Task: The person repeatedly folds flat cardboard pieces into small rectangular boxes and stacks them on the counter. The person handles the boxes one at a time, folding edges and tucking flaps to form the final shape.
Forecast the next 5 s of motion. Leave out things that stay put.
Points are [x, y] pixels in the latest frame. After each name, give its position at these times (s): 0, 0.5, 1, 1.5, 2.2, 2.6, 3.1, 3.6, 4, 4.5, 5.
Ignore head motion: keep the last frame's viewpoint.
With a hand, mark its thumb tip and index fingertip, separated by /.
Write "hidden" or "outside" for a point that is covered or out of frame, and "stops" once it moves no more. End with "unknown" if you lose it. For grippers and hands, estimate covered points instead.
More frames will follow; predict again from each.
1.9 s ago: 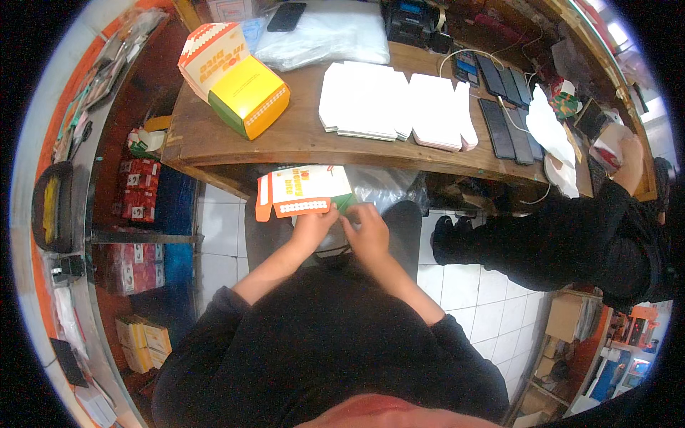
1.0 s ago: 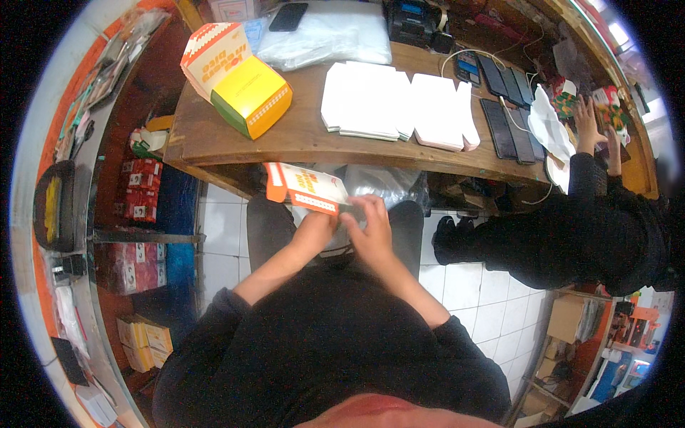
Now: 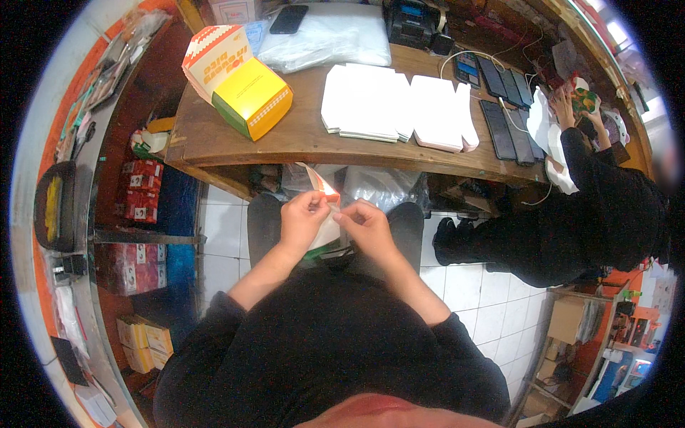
printed cardboard food box: [324, 217] [322, 203] [332, 220] [355, 204] [352, 203] [355, 208] [351, 219] [328, 193] [332, 151] [332, 156] [308, 65]
left hand: [325, 200]/[324, 192] [318, 194]/[325, 195] [322, 213]/[314, 214] [335, 227]/[339, 221] [333, 237]/[343, 225] [330, 241]/[338, 230] [324, 191]/[319, 174] [304, 135]/[308, 148] [311, 147]/[317, 142] [323, 171]/[325, 154] [239, 139]/[211, 121]
right hand: [335, 218]/[340, 218] [335, 214]/[333, 202] [353, 216]/[352, 195] [350, 230]/[344, 228] [349, 233]/[343, 226] [342, 234]/[343, 228] [346, 167]/[347, 153] [337, 155]/[338, 160] [353, 150]/[360, 128] [352, 173]/[343, 130] [297, 140]/[337, 88]

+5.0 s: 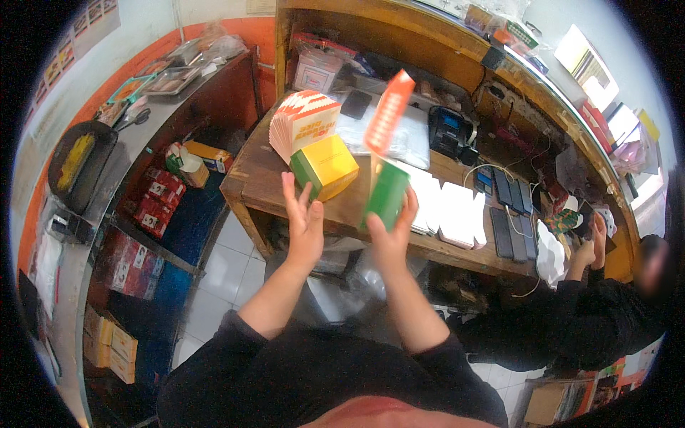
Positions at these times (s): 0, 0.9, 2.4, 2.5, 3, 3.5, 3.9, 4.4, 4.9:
printed cardboard food box: [387, 160] [319, 149] stops
printed cardboard food box: [433, 203] [431, 201] [376, 274] [374, 277] [371, 282] [366, 289] [348, 276] [352, 271] [355, 275]
left hand: [319, 200]/[292, 174] [300, 245]/[292, 223] [349, 260]/[348, 255] [348, 265]/[349, 259] [354, 292]/[360, 277] [355, 297]/[355, 288] [336, 275]/[339, 266] [338, 269]/[339, 261] [344, 268]/[342, 264]
right hand: [367, 216]/[400, 184] [396, 230]/[400, 201] [373, 277]/[373, 273] [373, 279]/[373, 276] [371, 289]/[371, 286] [362, 289]/[364, 283] [350, 289]/[355, 266] [359, 279]/[359, 275] [360, 280]/[360, 279]

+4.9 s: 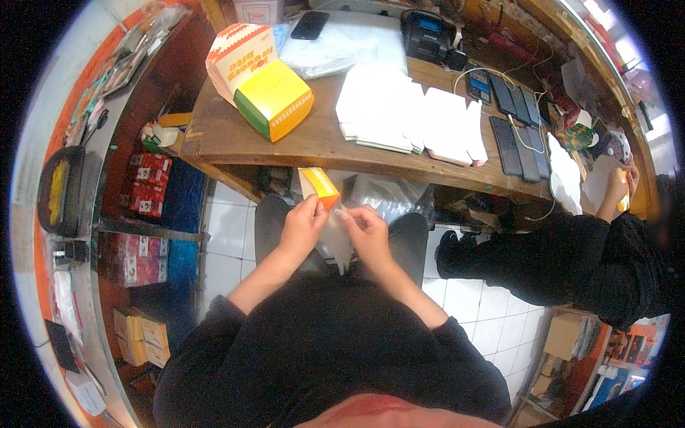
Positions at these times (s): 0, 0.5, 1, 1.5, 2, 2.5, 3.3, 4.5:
printed cardboard food box: [329, 214] [338, 200] [350, 226] [346, 223] [338, 236] [337, 223] [329, 215] [354, 235]
left hand: [323, 205]/[321, 201] [341, 219]/[346, 203] [331, 233]/[329, 227] [331, 231]/[329, 229] [337, 256]/[337, 249] [331, 255]/[333, 256] [338, 218]/[333, 219] [311, 190]/[330, 202]
right hand: [343, 216]/[344, 214] [349, 232]/[348, 215] [377, 237]/[382, 230] [362, 238]/[356, 235] [349, 253]/[344, 250] [375, 234]/[375, 226] [352, 220]/[358, 219] [357, 207]/[351, 199]

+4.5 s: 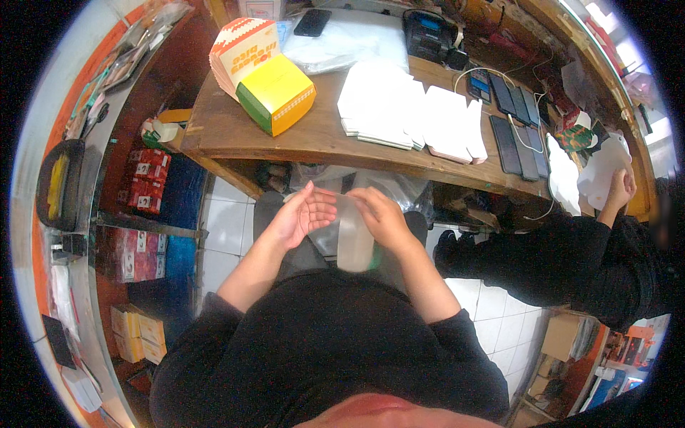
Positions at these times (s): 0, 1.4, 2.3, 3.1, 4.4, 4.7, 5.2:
printed cardboard food box: [353, 230] [331, 220] [356, 209] [352, 251] [328, 168] [334, 186] [331, 75]
left hand: [311, 185]/[330, 198] [296, 194]/[306, 196] [337, 237]/[346, 227] [327, 253]/[318, 245] [314, 150]/[305, 135] [333, 176]/[336, 156] [249, 147]/[236, 119]
right hand: [357, 202]/[351, 195] [352, 204]/[356, 187] [349, 239]/[348, 238] [335, 234]/[337, 201] [347, 167]/[349, 136] [355, 182]/[355, 144] [323, 140]/[353, 96]

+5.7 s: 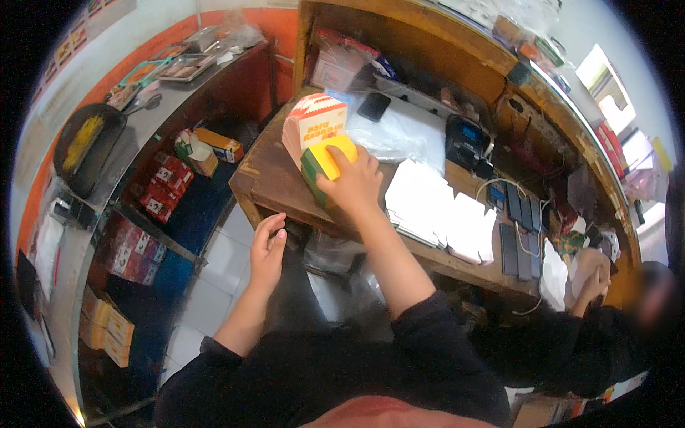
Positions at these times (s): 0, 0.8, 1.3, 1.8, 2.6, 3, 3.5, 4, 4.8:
printed cardboard food box: [439, 210] [447, 212] [459, 233] [383, 298] [369, 295] [366, 296] [361, 302] [353, 281] [368, 279]
left hand: [285, 232]/[285, 217] [319, 246]/[321, 231] [370, 272]/[364, 225] [361, 282]/[358, 273] [352, 300]/[362, 287] [351, 303]/[361, 289] [352, 313]/[353, 302] [346, 279]/[351, 274] [364, 290]/[368, 283]
right hand: [321, 181]/[334, 148] [429, 216]/[428, 209] [438, 256]/[433, 247] [385, 296]/[385, 290] [368, 301]/[367, 296] [364, 302]/[366, 298] [358, 299]/[361, 290] [351, 295]/[359, 276] [359, 290]/[361, 287]

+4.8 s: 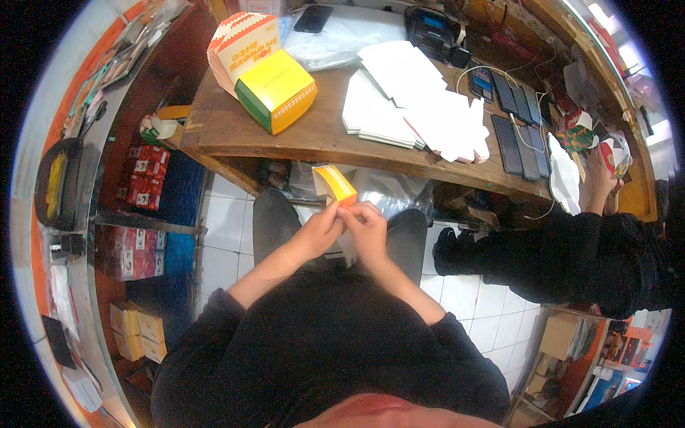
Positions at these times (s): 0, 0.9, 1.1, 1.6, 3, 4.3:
printed cardboard food box: [337, 201] [341, 223] [336, 232] [335, 231] [329, 221] [356, 232]
left hand: [343, 214]/[346, 206] [324, 241]/[325, 226] [321, 233]/[317, 229] [333, 240]/[331, 234] [342, 216]/[341, 214] [323, 199]/[332, 203]
right hand: [338, 216]/[340, 212] [368, 224]/[371, 221] [367, 232]/[369, 228] [345, 244]/[343, 241] [357, 217]/[361, 217] [356, 206]/[357, 201]

